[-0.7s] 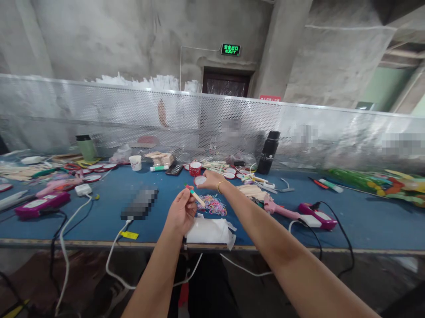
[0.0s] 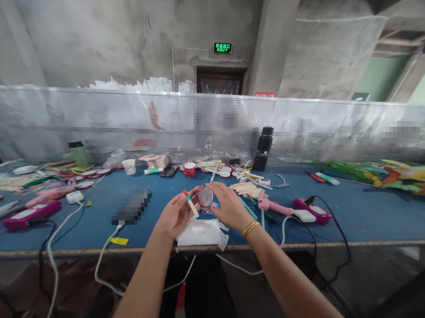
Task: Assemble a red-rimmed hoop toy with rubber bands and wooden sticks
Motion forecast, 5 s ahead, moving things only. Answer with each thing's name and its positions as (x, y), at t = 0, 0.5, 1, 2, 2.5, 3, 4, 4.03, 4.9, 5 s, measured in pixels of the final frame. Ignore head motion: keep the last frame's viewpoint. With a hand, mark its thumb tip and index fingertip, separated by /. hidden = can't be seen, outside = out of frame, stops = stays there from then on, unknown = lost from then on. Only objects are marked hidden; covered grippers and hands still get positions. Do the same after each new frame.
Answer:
red-rimmed white hoop: (206, 196) (207, 198) (211, 196) (204, 221) (202, 218) (201, 217) (201, 215) (201, 215) (202, 212) (202, 211)
right hand: (210, 206)/(205, 187) (206, 209)/(202, 189) (208, 207)/(216, 184) (199, 233)/(215, 211) (195, 229)/(213, 207) (195, 227)/(211, 207) (195, 225)/(211, 205) (195, 225)/(211, 205) (196, 221)/(210, 201) (196, 220)/(210, 201)

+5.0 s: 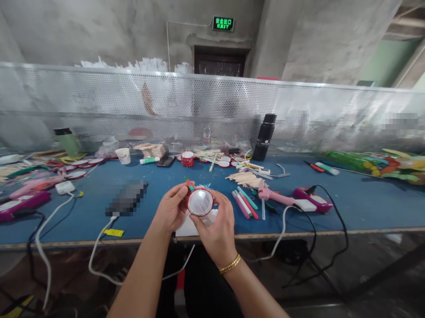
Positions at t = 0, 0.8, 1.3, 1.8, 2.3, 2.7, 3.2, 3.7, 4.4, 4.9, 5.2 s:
flat craft stick with red and green tip: (191, 188) (192, 187) (194, 186) (198, 181) (198, 180) (197, 179) (199, 179) (200, 181) stops
red-rimmed white hoop: (200, 202) (201, 200) (202, 200) (205, 196) (204, 195) (203, 193) (203, 195) stops
left hand: (188, 186)/(189, 184) (191, 188)/(191, 183) (189, 188)/(191, 182) (195, 188)/(196, 186) (195, 187)/(198, 185) (196, 186)/(198, 184) (195, 186)/(198, 185) (197, 186)/(199, 186) stops
right hand: (193, 211)/(209, 191) (193, 210)/(210, 191) (194, 209)/(211, 190) (196, 203)/(214, 187) (196, 202)/(214, 186) (195, 204)/(214, 185) (204, 206)/(217, 187) (201, 207)/(216, 187) (200, 209)/(212, 190) stops

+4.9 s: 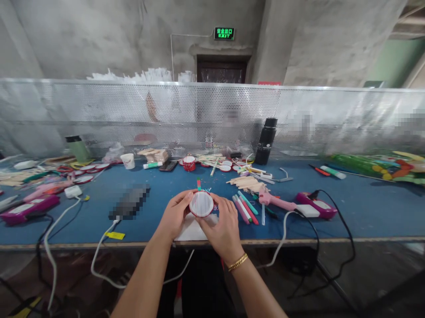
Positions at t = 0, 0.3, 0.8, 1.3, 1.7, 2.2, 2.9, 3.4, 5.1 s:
flat craft stick with red and green tip: (199, 186) (201, 186) (206, 182) hidden hidden hidden (176, 182) stops
red-rimmed white hoop: (201, 204) (203, 202) (207, 199) (189, 179) (175, 186) stops
white folded tissue: (193, 231) (193, 231) (193, 231) (193, 231) (193, 231) (193, 231) (203, 223) (201, 226) (201, 232)
left hand: (196, 192)/(198, 191) (195, 192)/(200, 192) (177, 184)/(189, 185) (148, 214)/(158, 200) (184, 270)/(192, 251) (202, 273)/(211, 260) (203, 216)/(205, 216) (204, 221)/(206, 219) (211, 216)/(212, 203)
right hand: (197, 214)/(209, 195) (199, 213)/(211, 195) (203, 209)/(215, 193) (184, 188)/(195, 176) (169, 193)/(180, 183) (173, 188)/(184, 177) (224, 189)/(219, 188) (207, 198)/(199, 198) (238, 176)/(234, 176)

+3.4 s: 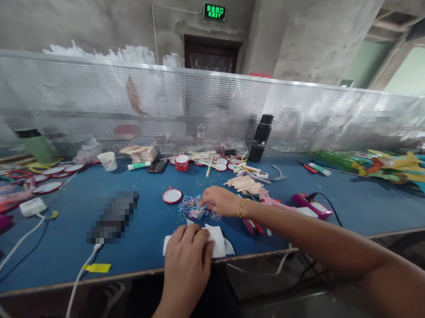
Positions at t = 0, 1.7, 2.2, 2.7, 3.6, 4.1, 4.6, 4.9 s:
thin wooden stick: hidden hidden hidden hidden hidden hidden (210, 140) (196, 166)
thin stick with green band: hidden hidden hidden hidden (203, 158) (193, 168) stops
left hand: (209, 240)/(211, 236) (217, 234)/(218, 218) unknown
right hand: (208, 207)/(198, 208) (241, 182)/(236, 181) (225, 168)/(221, 168) (207, 151)/(207, 153) (216, 148)/(216, 150) (212, 159)/(215, 155) (228, 142)/(228, 142) (215, 161)/(215, 161)

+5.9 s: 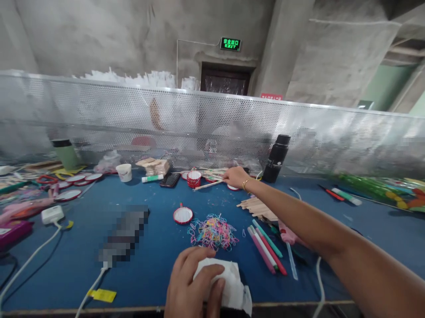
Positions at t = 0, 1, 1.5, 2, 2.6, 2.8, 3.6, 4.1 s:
thin wooden stick: (209, 185) (224, 208) (225, 223) (209, 208) (251, 303) outside outside outside
left hand: (213, 276)/(222, 272) (207, 236)/(210, 238) (218, 250)/(225, 252) (210, 235)/(217, 239) unknown
right hand: (224, 180)/(223, 181) (221, 193)/(211, 195) (214, 187)/(213, 188) (216, 172)/(215, 171) (291, 287)/(280, 249) outside/(307, 301) outside outside

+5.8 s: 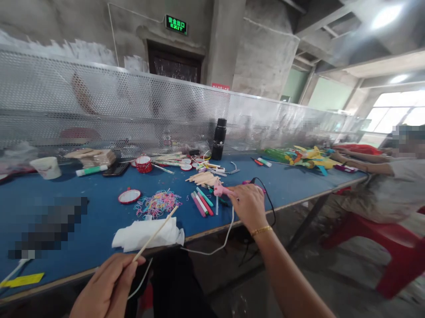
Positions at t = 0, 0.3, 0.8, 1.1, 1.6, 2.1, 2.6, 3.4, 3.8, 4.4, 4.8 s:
pink glue gun: (226, 192) (226, 191) (273, 176) (275, 183) (278, 195) stops
thin wooden stick: hidden hidden hidden hidden (172, 232) (163, 230) (168, 231) (148, 234) (140, 216) (99, 208) (82, 219)
green-handled pliers: hidden hidden (220, 192) (220, 192) (214, 190) (222, 176) (209, 187) (192, 183) (171, 199) (131, 226) (118, 233)
right hand: (229, 193)/(227, 192) (230, 192)/(230, 191) (281, 183)/(279, 177) unknown

